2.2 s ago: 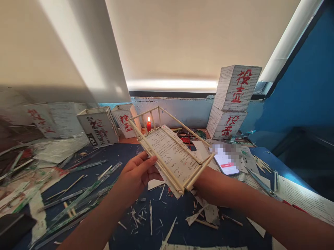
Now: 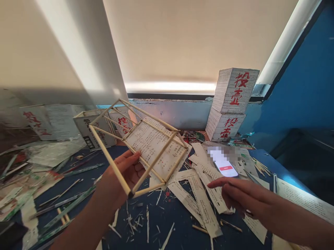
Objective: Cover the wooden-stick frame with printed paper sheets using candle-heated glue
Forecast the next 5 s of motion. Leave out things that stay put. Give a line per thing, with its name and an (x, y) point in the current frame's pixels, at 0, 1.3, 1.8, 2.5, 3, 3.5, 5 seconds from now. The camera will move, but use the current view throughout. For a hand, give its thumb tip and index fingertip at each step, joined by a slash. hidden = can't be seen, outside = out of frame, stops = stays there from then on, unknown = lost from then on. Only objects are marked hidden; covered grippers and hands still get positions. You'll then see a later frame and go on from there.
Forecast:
wooden-stick frame with printed paper panel: (144, 147) (184, 215) (184, 215) (184, 215) (184, 215) (184, 215) (183, 233)
small dark red thread snips: (235, 198) (250, 175) (265, 185) (197, 149) (184, 150) (184, 150) hidden
left hand: (143, 156)/(144, 148) (175, 160)/(172, 162) (183, 154)/(182, 151) (174, 151)/(176, 150) (176, 154)/(178, 152) (177, 154)/(179, 153) (150, 229)/(148, 223)
right hand: (228, 187)/(213, 181) (242, 155)/(227, 162) (253, 161)/(226, 159) (193, 144)/(192, 156) (179, 144)/(185, 156) (179, 147)/(182, 156) (200, 193)/(197, 188)

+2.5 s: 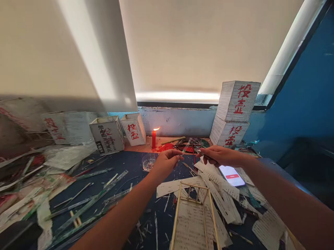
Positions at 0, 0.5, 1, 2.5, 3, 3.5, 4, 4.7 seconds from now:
wooden-stick frame with printed paper panel: (194, 219) (194, 219) (194, 219) (194, 239) (202, 205) (179, 174) (176, 177) (180, 180)
small dark red thread snips: (205, 156) (192, 156) (192, 156) hidden (231, 154) (218, 195) (215, 198) (218, 199)
left hand: (182, 157)/(184, 156) (184, 160)/(186, 159) (185, 160)/(187, 159) (166, 229)/(162, 224) (197, 188)/(198, 189) (177, 170)/(177, 166) (177, 171)/(175, 165) (180, 174)/(177, 169)
right hand: (200, 150)/(199, 162) (187, 151)/(192, 162) (187, 153)/(190, 162) (209, 199)/(206, 194) (221, 153)/(219, 157) (220, 190)/(209, 187) (215, 198)/(202, 193) (215, 200)/(206, 206)

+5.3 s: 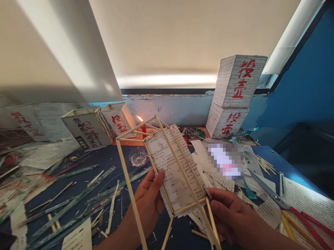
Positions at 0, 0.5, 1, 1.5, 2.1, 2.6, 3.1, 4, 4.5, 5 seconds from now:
wooden-stick frame with printed paper panel: (168, 177) (168, 177) (167, 177) (164, 177) (158, 176) (156, 175) (160, 177) (165, 179) (168, 182) (171, 183)
small dark red thread snips: (211, 199) (211, 199) (212, 200) (217, 207) (215, 203) (210, 205) (210, 199) stops
left hand: (163, 171)/(162, 163) (166, 173)/(163, 162) (165, 172)/(162, 163) (166, 173)/(163, 165) (161, 170)/(160, 164) (158, 169)/(156, 162) (161, 170)/(158, 163) (166, 173)/(161, 164) (169, 176)/(167, 168) (169, 177)/(168, 168)
right hand: (207, 202)/(196, 210) (209, 201)/(197, 208) (209, 203)/(201, 214) (213, 196)/(199, 197) (213, 191)/(212, 216) (212, 197)/(198, 206) (211, 196)/(200, 207) (209, 198)/(198, 198) (211, 199)/(202, 194) (212, 200)/(200, 198)

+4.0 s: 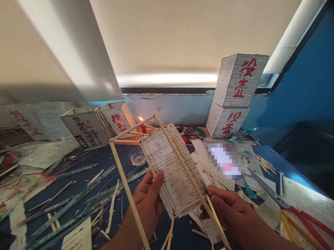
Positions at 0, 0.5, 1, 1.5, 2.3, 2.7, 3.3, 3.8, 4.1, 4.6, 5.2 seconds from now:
wooden-stick frame with printed paper panel: (166, 178) (169, 181) (171, 182) (172, 182) (180, 188) (185, 193) (185, 193) (192, 198) (196, 202) stops
small dark red thread snips: (210, 196) (210, 196) (211, 196) (211, 195) (213, 198) (214, 196) (214, 194) (219, 194) (221, 197) (222, 192) (221, 192)
left hand: (167, 172)/(161, 163) (170, 175)/(168, 167) (170, 176)/(168, 168) (172, 177)/(170, 167) (175, 181)/(175, 171) (178, 187)/(182, 177) (179, 188)/(184, 177) (179, 193)/(185, 178) (183, 198)/(190, 182) (186, 198)/(192, 184) (185, 198)/(192, 185)
right hand: (209, 197)/(198, 198) (212, 198)/(202, 193) (213, 199)/(200, 198) (210, 194)/(199, 192) (211, 192)/(199, 192) (213, 192)/(201, 197) (212, 191)/(201, 191) (215, 190)/(206, 195) (218, 189)/(205, 192) (220, 189)/(209, 197) (218, 187)/(206, 186)

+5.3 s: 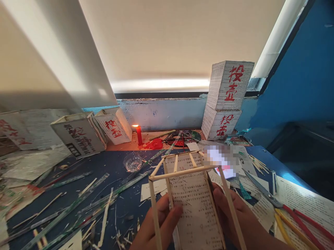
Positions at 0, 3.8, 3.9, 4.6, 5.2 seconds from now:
wooden-stick frame with printed paper panel: (192, 207) hidden (191, 205) (174, 189) (156, 184)
small dark red thread snips: (215, 194) (220, 177) (219, 182) (218, 185) (211, 196)
right hand: (212, 189)/(201, 188) (221, 178)/(211, 181) (220, 178)/(208, 180) (207, 187)/(203, 193) (212, 193)/(201, 190)

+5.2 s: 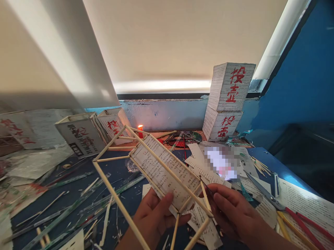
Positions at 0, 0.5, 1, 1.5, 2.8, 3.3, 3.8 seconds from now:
wooden-stick frame with printed paper panel: (158, 184) (159, 184) (158, 185) (163, 188) (167, 192) (171, 194) (173, 195)
small dark red thread snips: (212, 197) (212, 194) (211, 194) (212, 195) (213, 193) (213, 195) (214, 191)
left hand: (175, 194)/(174, 186) (178, 195)/(175, 187) (178, 197)/(177, 186) (180, 200)/(180, 190) (185, 210)/(187, 199) (187, 213)/(191, 199) (188, 215)/(192, 202)
right hand: (213, 194)/(202, 191) (213, 195)/(202, 195) (213, 195)/(201, 193) (212, 194)/(202, 196) (216, 197)/(205, 203) (216, 198)/(202, 195) (217, 193)/(204, 192)

